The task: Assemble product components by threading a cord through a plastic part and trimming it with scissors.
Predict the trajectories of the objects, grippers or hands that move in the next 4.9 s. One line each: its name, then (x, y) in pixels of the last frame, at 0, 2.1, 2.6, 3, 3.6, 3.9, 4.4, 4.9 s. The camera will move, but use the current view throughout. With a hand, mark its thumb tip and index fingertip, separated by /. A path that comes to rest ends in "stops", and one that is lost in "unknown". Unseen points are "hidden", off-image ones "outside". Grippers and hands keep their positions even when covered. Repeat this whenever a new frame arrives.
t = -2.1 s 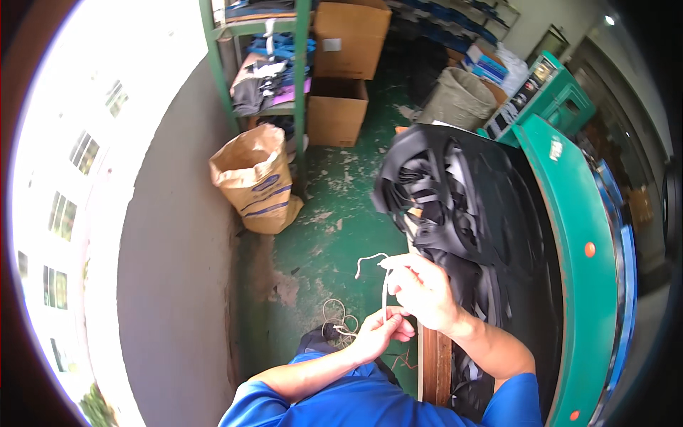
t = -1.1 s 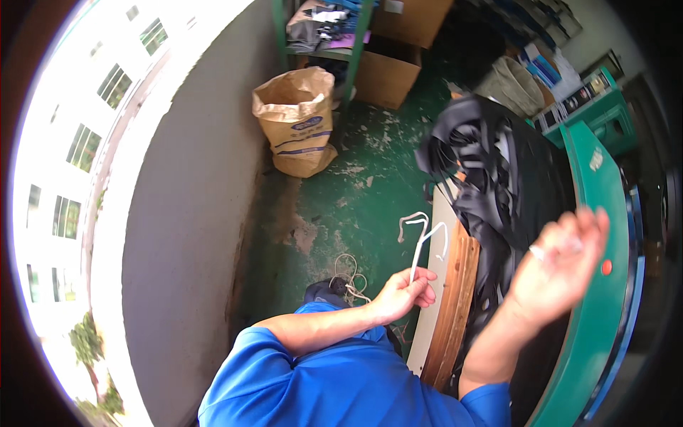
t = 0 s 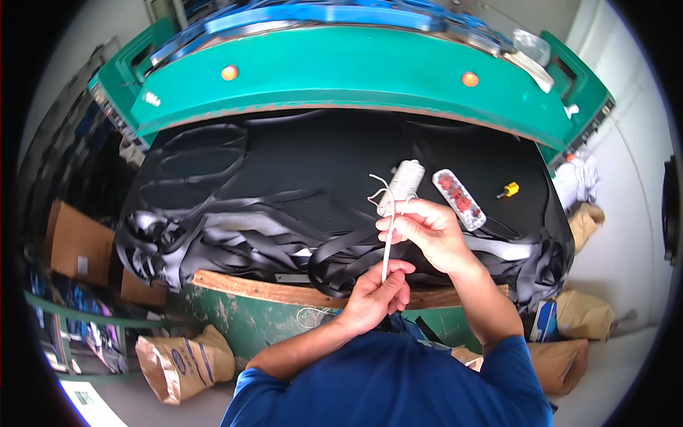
white electrical cord: (386, 254) (386, 215) stops
left hand: (397, 271)/(411, 270) (382, 175)/(384, 174) (385, 171)/(390, 172) (388, 171)/(392, 170) (389, 172)/(390, 171) (388, 176)/(390, 174) stops
right hand: (400, 220)/(388, 207) (402, 183)/(400, 180) (411, 174)/(405, 167) (411, 175)/(405, 167) (410, 184)/(404, 176) (407, 182)/(402, 176) (401, 178)/(396, 171) (397, 179)/(392, 173)

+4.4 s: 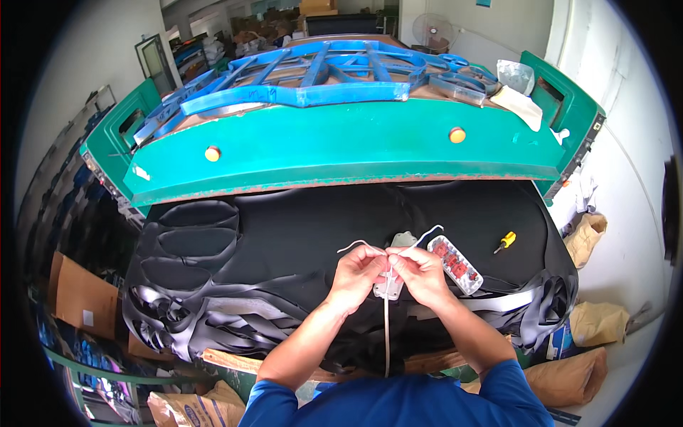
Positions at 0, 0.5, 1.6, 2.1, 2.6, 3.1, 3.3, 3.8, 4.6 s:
white electrical cord: (386, 294) (383, 296) (320, 334) (210, 313) (215, 311) (216, 303) (218, 304) (215, 303) (252, 315)
large black scissors: hidden hidden hidden (118, 158) (156, 142) (146, 166) (142, 179) (130, 224) (321, 270)
left hand: (384, 258)/(385, 258) (381, 257)/(383, 258) (290, 289)/(293, 289) (195, 276)/(198, 277) (210, 275)/(213, 277) (212, 278)/(217, 275) (211, 280)/(216, 276) (212, 278)/(216, 274) (261, 291)/(265, 287)
right hand: (392, 259)/(387, 251) (389, 260)/(384, 253) (378, 226)/(368, 219) (124, 163)/(127, 152) (150, 138)/(154, 130) (137, 132)/(142, 129) (131, 123)/(129, 125) (137, 255)/(153, 224) (312, 320)/(331, 279)

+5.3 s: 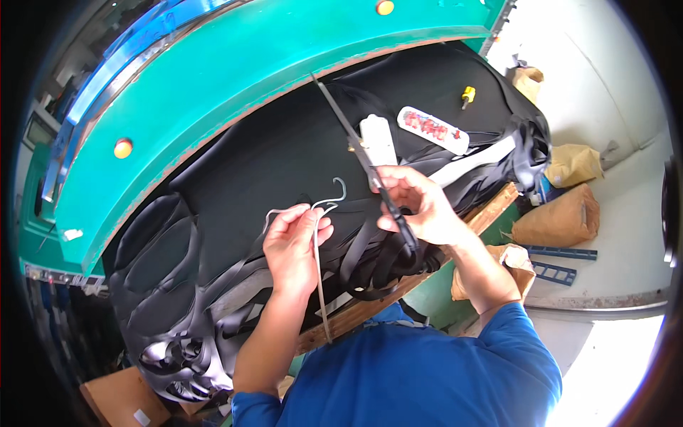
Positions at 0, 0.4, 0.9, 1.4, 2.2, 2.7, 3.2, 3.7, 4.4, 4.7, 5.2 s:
white electrical cord: (317, 254) (315, 258) (307, 263) (303, 265) (301, 274) (298, 274) (309, 254) (341, 258) (306, 247) (300, 246) (306, 248)
large black scissors: (368, 169) (372, 204) (365, 210) (366, 218) (363, 224) (362, 217) (376, 198) (382, 167) (395, 207) (387, 216) (370, 204)
left hand: (312, 213)/(310, 208) (312, 217)/(312, 207) (305, 211)/(309, 208) (303, 211)/(306, 209) (317, 220)/(318, 221) (316, 223)/(316, 222) (307, 209)/(307, 206) (352, 214)/(350, 204) (300, 196)/(301, 186) (284, 194)/(289, 184) (306, 187)/(317, 182)
right hand: (384, 228)/(380, 173) (404, 257)/(389, 200) (414, 262)/(389, 201) (420, 264)/(391, 208) (419, 267)/(383, 215) (400, 240)/(385, 219) (408, 257)/(389, 225) (400, 233)/(384, 187) (440, 271)/(404, 220) (433, 273)/(399, 224) (413, 259)/(381, 210)

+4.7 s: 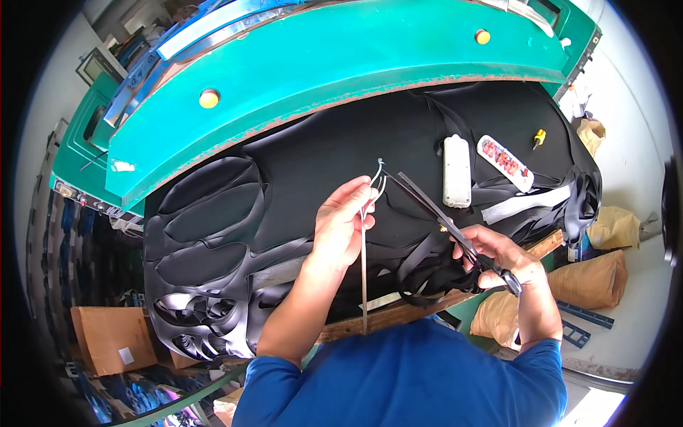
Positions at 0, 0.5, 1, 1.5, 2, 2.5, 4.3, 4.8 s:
white electrical cord: (364, 240) (372, 242) (370, 244) (366, 243) (346, 248) (355, 240) hidden (306, 271)
large black scissors: (452, 230) (441, 215) (436, 211) (433, 214) (441, 182) (401, 157) hidden hidden
thin wire offcuts: (380, 190) (380, 190) (380, 190) (380, 190) (380, 190) (382, 186) (247, 214) hidden
left hand: (362, 188)/(367, 180) (386, 186)/(395, 185) (387, 187)/(396, 185) (383, 187)/(391, 187) (352, 190)/(354, 184) (372, 192)/(370, 184) (268, 260)/(275, 258) (262, 421)/(265, 422)
right hand: (480, 290)/(458, 240) (466, 274)/(446, 223) (460, 266)/(441, 220) (452, 261)/(436, 221) (451, 220)/(447, 189) (424, 182)/(425, 161) (120, 133)/(124, 123) (140, 134)/(147, 119)

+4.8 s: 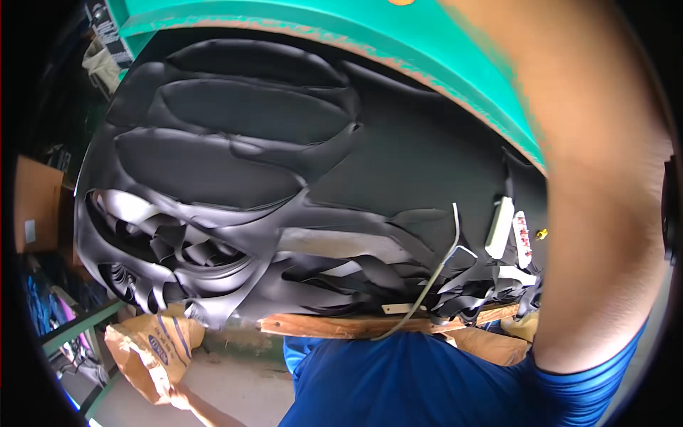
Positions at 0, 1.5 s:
white electrical cord: (435, 275) (486, 293)
left hand: (161, 371)/(163, 372) (457, 327)/(448, 330)
right hand: outside (468, 299)/(458, 286)

